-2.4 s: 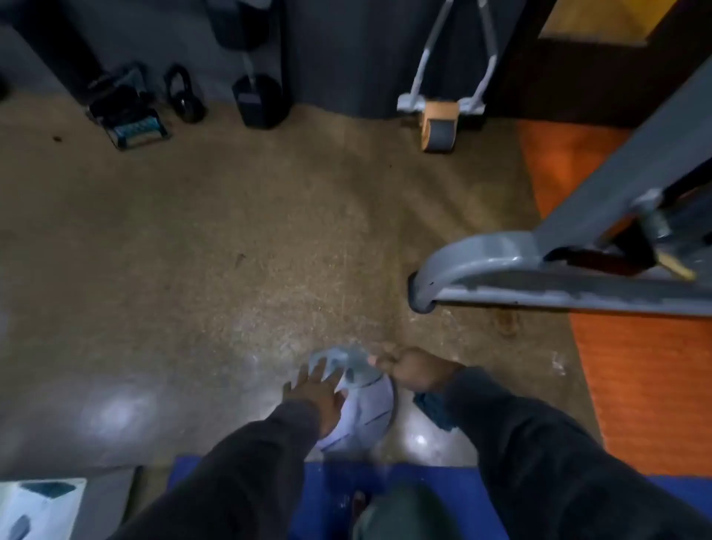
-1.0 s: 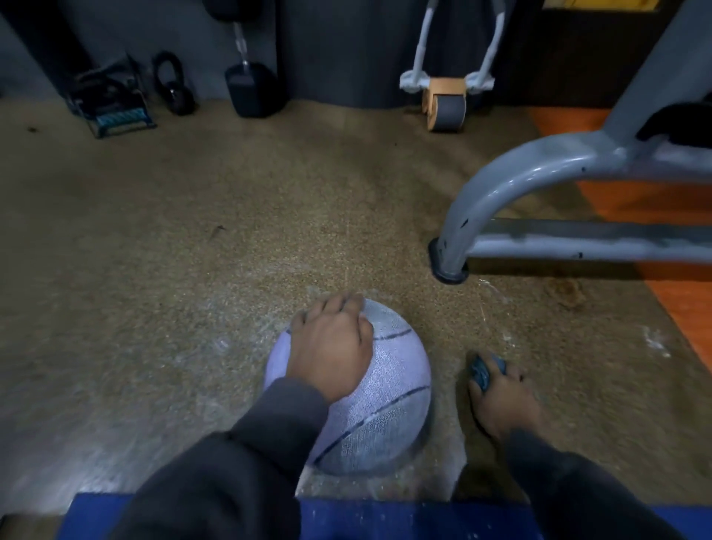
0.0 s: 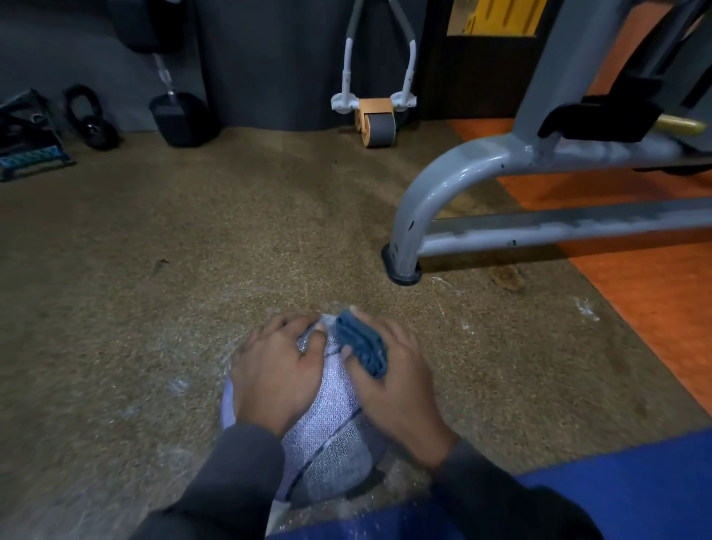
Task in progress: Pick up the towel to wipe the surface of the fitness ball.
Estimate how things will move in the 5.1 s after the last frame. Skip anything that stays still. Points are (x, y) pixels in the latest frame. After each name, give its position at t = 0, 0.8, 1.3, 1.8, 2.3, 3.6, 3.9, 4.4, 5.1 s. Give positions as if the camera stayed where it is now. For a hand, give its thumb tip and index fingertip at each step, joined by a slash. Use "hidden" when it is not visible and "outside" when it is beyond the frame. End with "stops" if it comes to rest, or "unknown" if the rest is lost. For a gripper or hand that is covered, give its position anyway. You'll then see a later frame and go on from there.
blue towel: (363, 343) (364, 349) (377, 331) (384, 336) (379, 357) (382, 328) (352, 348) (352, 340) (387, 351)
left hand: (319, 324)/(318, 314) (318, 324)/(326, 315) (319, 328)/(326, 319) (308, 322)/(316, 315) (312, 324)/(321, 317) (306, 306)/(312, 303) (305, 306)/(313, 303) (303, 313)/(310, 306) (292, 315)/(297, 306)
right hand: (346, 347)/(351, 304) (351, 355)/(349, 313) (366, 330)/(362, 314) (368, 336)/(366, 316) (360, 360)/(363, 320) (368, 324)/(367, 315) (336, 354)/(338, 312) (334, 346)/(336, 309) (369, 347)/(375, 327)

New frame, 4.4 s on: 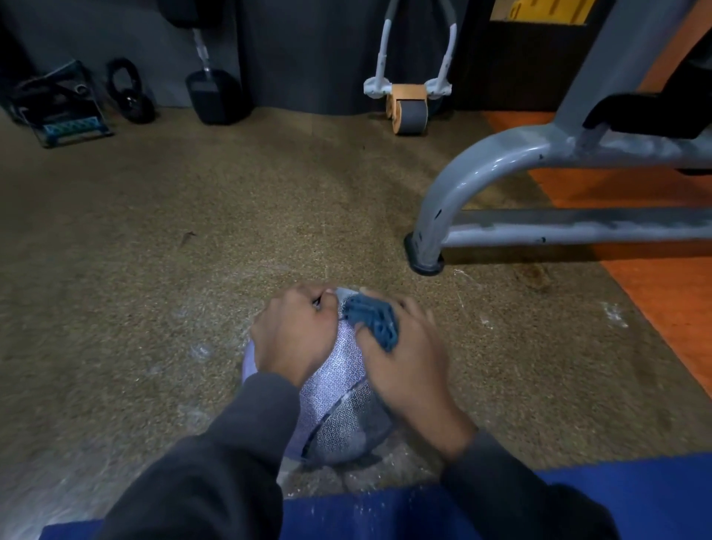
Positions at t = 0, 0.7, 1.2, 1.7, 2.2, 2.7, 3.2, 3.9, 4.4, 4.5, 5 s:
purple and grey fitness ball: (325, 376) (323, 376) (322, 374) (329, 377) (328, 383) (325, 383) (324, 383) (324, 389) (324, 393) (324, 392) (336, 395)
blue towel: (374, 318) (407, 334) (401, 326) (398, 304) (377, 344) (380, 319) (387, 318) (395, 309) (400, 315) (407, 329) (405, 319)
left hand: (326, 289)/(333, 283) (315, 290)/(320, 283) (311, 290)/(315, 282) (332, 302)/(320, 281) (345, 304)/(353, 295) (338, 308)/(344, 295) (336, 308)/(341, 292) (335, 317)/(335, 308) (333, 321)/(331, 311) (335, 319)/(333, 309) (324, 303)/(326, 317)
right hand: (356, 322)/(359, 288) (389, 328)/(396, 309) (382, 323)/(388, 302) (384, 302)/(384, 311) (359, 354)/(364, 309) (365, 325)/(369, 298) (375, 317)/(376, 297) (382, 309)/(382, 306) (387, 313)/(391, 321) (396, 330)/(401, 327) (394, 323)/(396, 325)

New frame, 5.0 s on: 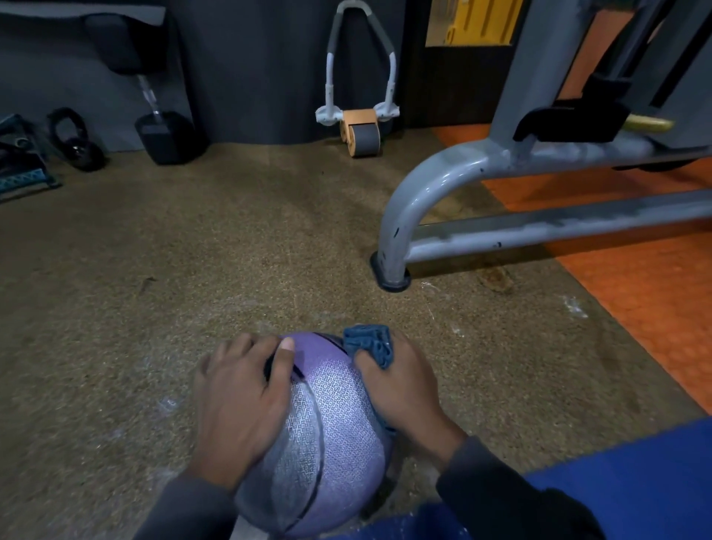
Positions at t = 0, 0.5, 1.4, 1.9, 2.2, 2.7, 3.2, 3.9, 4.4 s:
purple and grey fitness ball: (306, 434) (309, 438) (310, 444) (310, 447) (316, 447) stops
blue towel: (370, 344) (350, 361) (362, 362) (343, 353) (358, 333) (342, 364) (347, 363) (377, 362) (364, 389)
left hand: (284, 342)/(290, 353) (294, 344)/(311, 332) (295, 361)/(303, 343) (285, 366)/(293, 345) (307, 375)/(313, 345) (302, 358)/(315, 339) (301, 365)/(307, 343) (304, 362)/(306, 339) (299, 369)/(299, 345)
right hand: (359, 350)/(363, 351) (338, 369)/(343, 342) (347, 372)/(349, 345) (328, 365)/(331, 342) (349, 337)/(359, 336) (332, 377)/(333, 345) (335, 374)/(336, 342) (363, 368)/(363, 346) (348, 405)/(342, 358)

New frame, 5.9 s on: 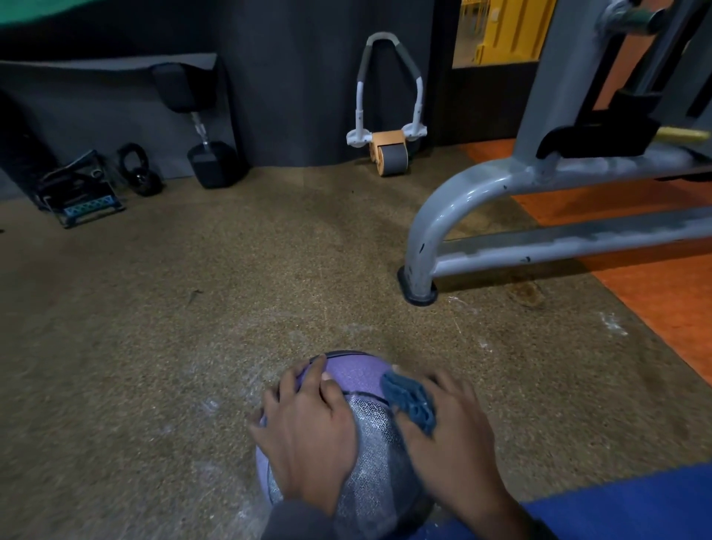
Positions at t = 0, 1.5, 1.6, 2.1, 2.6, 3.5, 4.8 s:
purple and grey fitness ball: (346, 450) (359, 454) (362, 454) (372, 450) (369, 453) (369, 458) (377, 457)
blue towel: (409, 400) (405, 371) (417, 360) (416, 352) (404, 394) (404, 396) (406, 356)
left hand: (322, 376)/(320, 354) (343, 376)/(348, 361) (350, 372)/(353, 356) (365, 365)/(364, 350) (361, 360)/(373, 351) (355, 358)/(363, 353) (370, 363)/(374, 351)
right hand: (391, 407)/(387, 369) (395, 372)/(402, 373) (408, 361)/(416, 374) (407, 358)/(412, 364) (391, 404)/(389, 363) (392, 406)/(388, 367) (401, 368)/(397, 355)

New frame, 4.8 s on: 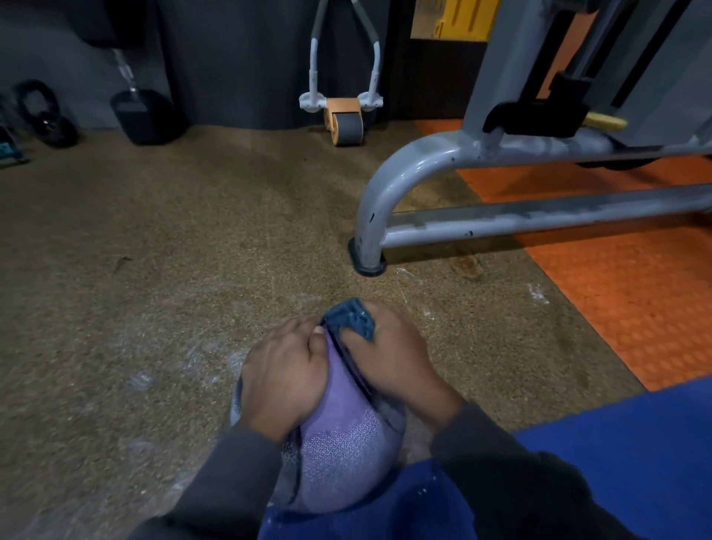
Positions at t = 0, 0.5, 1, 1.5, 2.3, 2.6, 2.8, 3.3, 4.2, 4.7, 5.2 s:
blue towel: (349, 320) (348, 315) (342, 315) (344, 309) (370, 327) (375, 316) (375, 315) (357, 327) (371, 330) (370, 325) (359, 302)
left hand: (314, 327)/(319, 316) (313, 324)/(316, 317) (308, 324)/(313, 318) (314, 328)/(317, 316) (309, 322)/(313, 312) (296, 327)/(300, 313) (336, 332)/(337, 309) (324, 322)/(333, 308) (309, 315)/(315, 307) (294, 318)/(297, 304) (326, 320)/(331, 301)
right hand: (344, 330)/(342, 319) (340, 324)/(343, 319) (332, 323)/(335, 318) (335, 316)/(339, 316) (359, 330)/(362, 325) (367, 318)/(371, 333) (366, 318)/(367, 330) (349, 332)/(346, 320) (362, 337)/(359, 326) (358, 329)/(359, 329) (352, 307)/(352, 315)

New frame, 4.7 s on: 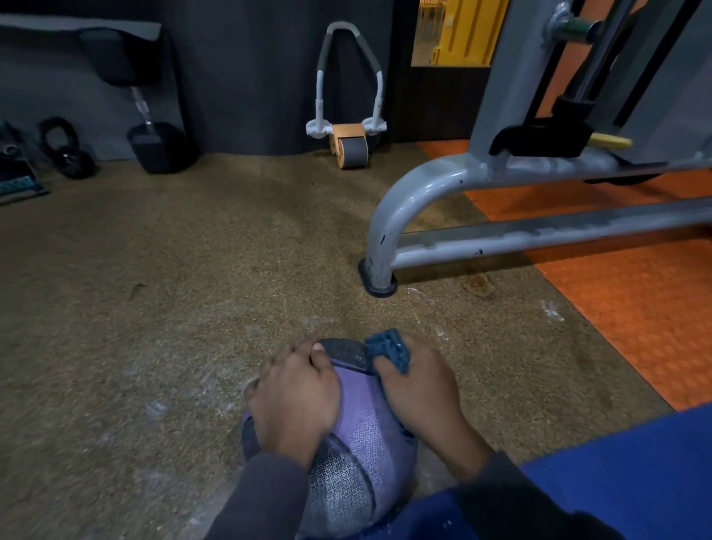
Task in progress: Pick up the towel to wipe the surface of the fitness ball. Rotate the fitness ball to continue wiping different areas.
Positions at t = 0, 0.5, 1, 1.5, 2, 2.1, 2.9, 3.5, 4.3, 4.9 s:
purple and grey fitness ball: (329, 438) (337, 435) (341, 439) (344, 440) (341, 441) (342, 439) (358, 435) (349, 438) (341, 438) (345, 432)
blue towel: (388, 350) (377, 326) (379, 338) (380, 339) (367, 340) (387, 332) (404, 332) (385, 353) (411, 360) (399, 332)
left hand: (313, 344)/(314, 329) (345, 346)/(348, 326) (344, 344)/(346, 337) (345, 347)/(346, 335) (334, 347)/(335, 336) (334, 349)/(332, 334) (375, 350)/(374, 334) (357, 351)/(355, 335) (333, 346)/(327, 334) (365, 365)/(371, 334)
right hand: (377, 354)/(377, 354) (370, 331)/(370, 339) (372, 344)/(377, 354) (373, 343)/(376, 349) (360, 344)/(364, 343) (378, 332)/(384, 347) (396, 335)/(397, 348) (378, 361)/(374, 349) (399, 366)/(400, 367) (392, 336)/(392, 348)

